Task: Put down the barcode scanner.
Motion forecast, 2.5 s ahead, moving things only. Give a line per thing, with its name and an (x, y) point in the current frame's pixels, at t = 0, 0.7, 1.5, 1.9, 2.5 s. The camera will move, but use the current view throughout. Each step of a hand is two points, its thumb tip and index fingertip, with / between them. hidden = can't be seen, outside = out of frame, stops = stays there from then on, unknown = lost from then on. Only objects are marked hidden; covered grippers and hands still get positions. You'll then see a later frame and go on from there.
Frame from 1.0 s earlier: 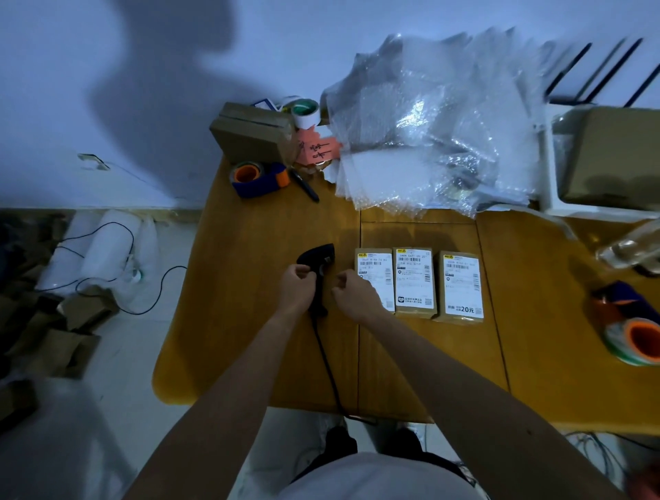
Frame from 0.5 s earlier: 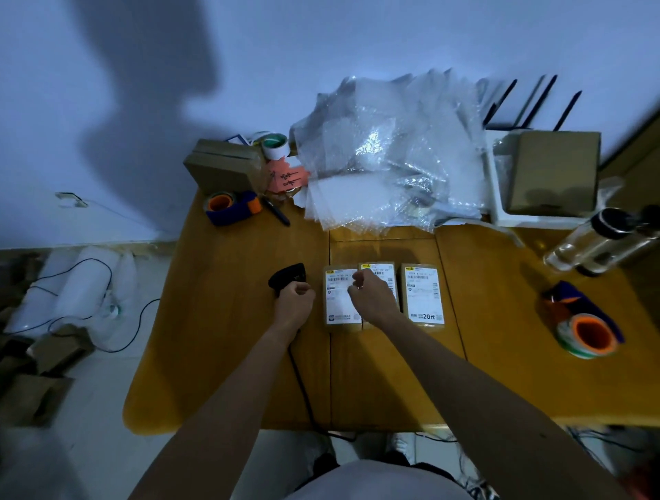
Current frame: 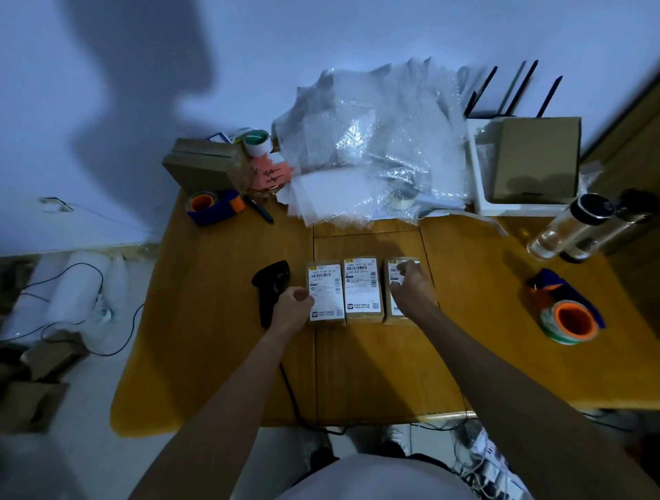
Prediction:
small cardboard box with white label: (326, 293) (326, 293) (329, 288) (337, 287) (343, 285)
small cardboard box with white label: (363, 289) (363, 289) (363, 289) (374, 285) (380, 283)
small cardboard box with white label marked 20: (401, 287) (401, 287) (405, 285) (412, 284) (418, 282)
left hand: (312, 297)/(304, 289) (317, 310)/(304, 300) (317, 305)/(305, 291) (326, 305)/(315, 290) (334, 305)/(319, 290)
right hand: (394, 284)/(399, 270) (407, 297)/(426, 285) (408, 294)/(425, 296) (415, 295)/(431, 295) (422, 293)/(438, 293)

